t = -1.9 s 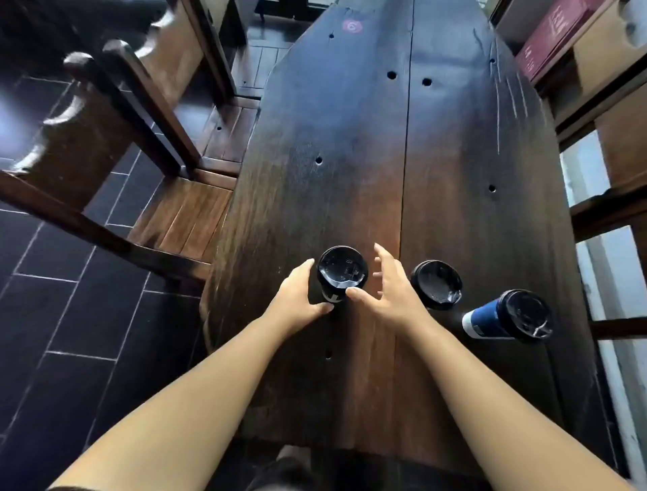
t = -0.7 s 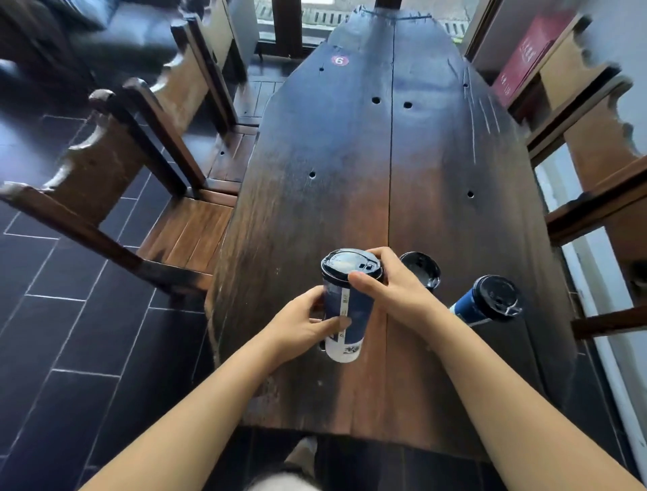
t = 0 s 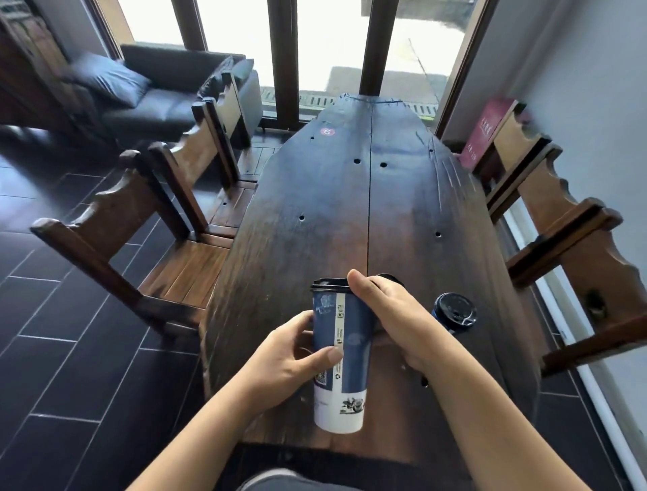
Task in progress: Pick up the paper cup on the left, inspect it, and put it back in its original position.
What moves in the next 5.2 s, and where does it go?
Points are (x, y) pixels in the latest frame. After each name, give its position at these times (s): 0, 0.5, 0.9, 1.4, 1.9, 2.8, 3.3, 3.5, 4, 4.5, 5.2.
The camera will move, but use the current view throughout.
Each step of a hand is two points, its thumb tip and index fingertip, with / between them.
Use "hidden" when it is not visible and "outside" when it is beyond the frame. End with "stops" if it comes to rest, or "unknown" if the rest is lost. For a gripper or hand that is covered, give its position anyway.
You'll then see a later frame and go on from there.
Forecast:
blue and white paper cup with black lid: (342, 354) (336, 329) (326, 333) (320, 324) (320, 328) (316, 336) (318, 328) (322, 320) (344, 288) (369, 277) (354, 252)
left hand: (344, 349)/(338, 317) (340, 330)/(334, 297) (329, 346)/(323, 316) (322, 344)/(316, 312) (323, 345)/(318, 312) (321, 347)/(316, 320) (322, 345)/(316, 319) (326, 336)/(319, 308) (348, 276)/(339, 257) (374, 271)/(361, 247) (363, 269)/(347, 241)
right hand: (345, 272)/(345, 296) (342, 271)/(339, 276) (324, 309)/(333, 294) (319, 336)/(327, 303) (298, 287)/(310, 294) (301, 298)/(310, 306) (301, 287)/(312, 294) (312, 275)/(314, 271) (356, 226)/(355, 219) (381, 202)/(373, 201) (410, 276)/(400, 262)

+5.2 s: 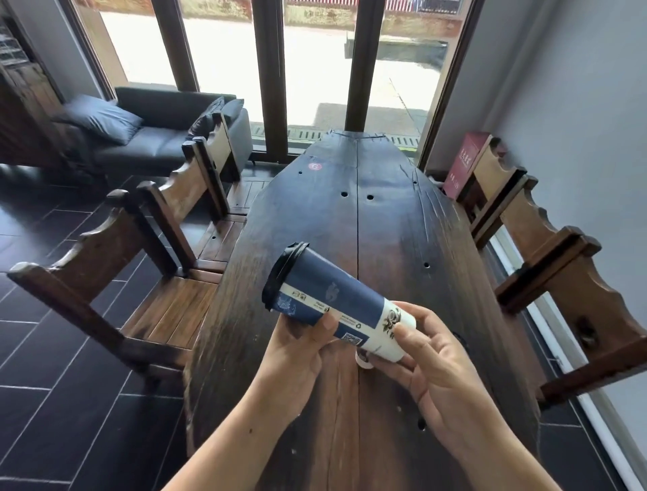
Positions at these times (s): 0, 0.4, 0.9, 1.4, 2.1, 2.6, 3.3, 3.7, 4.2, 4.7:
blue and white paper cup with black lid: (338, 304) (364, 324) (348, 350) (352, 349) (349, 357) (349, 351) (349, 354) (353, 343) (356, 351) (352, 353)
left hand: (346, 325)/(332, 290) (281, 323)/(294, 295) (300, 367)/(305, 320) (301, 385)/(296, 309) (301, 373)/(306, 328) (289, 366)/(298, 308) (301, 384)/(299, 319) (301, 383)/(297, 307) (294, 333)/(322, 326) (301, 362)/(307, 314)
right hand: (394, 334)/(386, 311) (421, 324)/(418, 288) (402, 339)/(397, 298) (397, 332)/(397, 322) (394, 363)/(382, 309) (389, 350)/(387, 320) (414, 358)/(399, 297) (413, 348)/(402, 309) (408, 372)/(393, 306) (416, 343)/(400, 308)

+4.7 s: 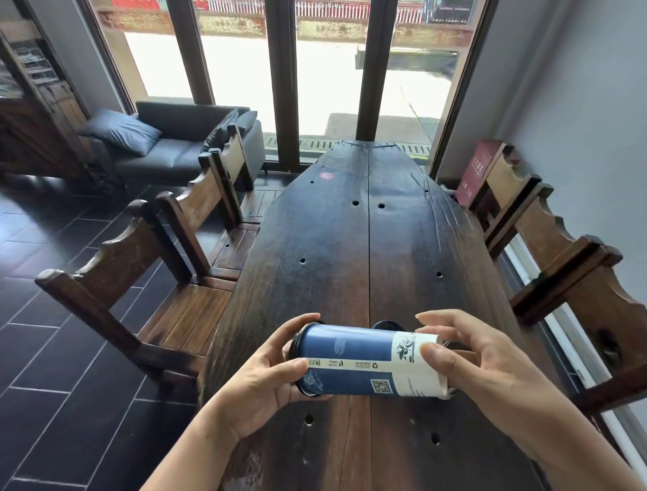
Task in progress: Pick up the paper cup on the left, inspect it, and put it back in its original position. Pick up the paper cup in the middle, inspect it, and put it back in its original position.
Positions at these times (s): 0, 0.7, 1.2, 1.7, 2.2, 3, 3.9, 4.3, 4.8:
blue and white paper cup with black lid: (367, 361) (358, 356) (362, 352) (346, 350) (309, 336) (311, 311) (304, 320) stops
left hand: (316, 368)/(322, 322) (341, 317)/(322, 283) (362, 357)/(348, 314) (346, 352)/(334, 308) (304, 349)/(301, 314) (302, 330)/(305, 298) (294, 361)/(288, 327) (281, 381)/(275, 348) (321, 390)/(314, 360)
right hand: (431, 352)/(414, 317) (376, 422)/(368, 367) (387, 394)/(384, 343) (357, 353)/(355, 324) (321, 356)/(324, 335) (312, 331)/(324, 315) (316, 356)/(326, 336) (328, 380)/(338, 365) (364, 392)/(369, 382)

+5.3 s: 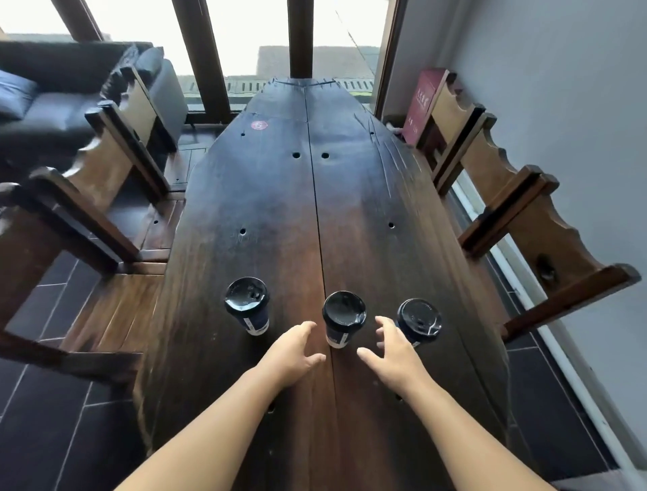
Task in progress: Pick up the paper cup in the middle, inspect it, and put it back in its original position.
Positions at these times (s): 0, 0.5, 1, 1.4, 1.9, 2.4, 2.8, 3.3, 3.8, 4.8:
blue and white paper cup with black lid: (343, 318) (342, 312) (341, 323) (378, 370) (404, 436) (365, 390) (342, 367) (336, 362) (332, 368) (325, 379)
left hand: (324, 356)/(313, 323) (344, 336)/(337, 307) (347, 335)/(338, 305) (383, 378)/(366, 316) (418, 451)/(398, 351) (370, 391)/(355, 327) (344, 388)/(336, 339) (334, 388)/(331, 343) (335, 387)/(331, 349) (333, 391)/(324, 369)
right hand: (358, 352)/(374, 318) (340, 322)/(357, 287) (341, 309)/(356, 290) (390, 290)/(392, 280) (442, 305)/(399, 315) (375, 316)/(364, 309) (338, 355)/(343, 323) (334, 381)/(341, 341) (313, 336)/(324, 336) (307, 341)/(315, 349)

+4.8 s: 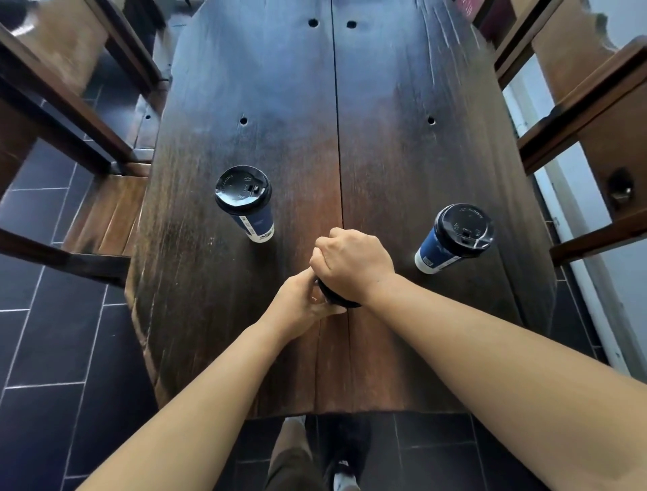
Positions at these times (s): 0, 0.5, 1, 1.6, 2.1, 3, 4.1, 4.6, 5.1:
blue and white paper cup with black lid: (338, 293) (352, 288) (416, 339) (460, 384) (445, 241) (498, 314) (492, 337) (484, 326) (483, 344)
left hand: (347, 306)/(337, 282) (351, 318)/(354, 263) (442, 340)/(401, 256) (542, 419)/(433, 256) (480, 364)/(399, 246) (347, 357)/(349, 209) (345, 323)/(362, 236) (344, 350)/(352, 208) (332, 270)/(385, 254)
right hand: (319, 247)/(328, 258) (349, 205)/(351, 225) (484, 206)/(418, 158) unknown

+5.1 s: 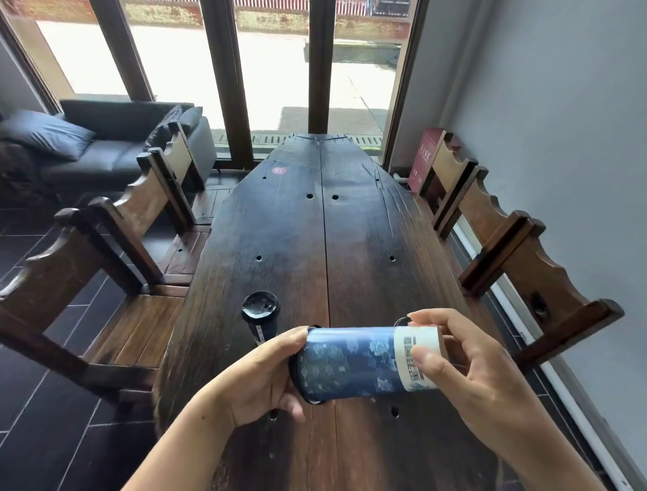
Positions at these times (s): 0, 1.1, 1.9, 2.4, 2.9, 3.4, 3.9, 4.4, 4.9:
blue and white paper cup with black lid: (366, 361) (374, 351) (380, 345) (367, 339) (369, 347) (343, 317) (335, 310) (338, 318) (337, 318)
left hand: (316, 335)/(340, 337) (316, 321)/(344, 324) (323, 358)/(325, 299) (334, 309)/(329, 291) (364, 345)/(356, 322) (337, 339)/(337, 301) (331, 332)/(327, 303) (335, 341)/(330, 313) (312, 381)/(301, 352)
right hand: (422, 353)/(411, 323) (426, 356)/(416, 310) (441, 341)/(424, 321) (401, 381)/(395, 337) (371, 386)/(369, 351) (350, 346)/(349, 328) (339, 328)/(344, 317) (338, 342)/(344, 327) (345, 379)/(357, 362)

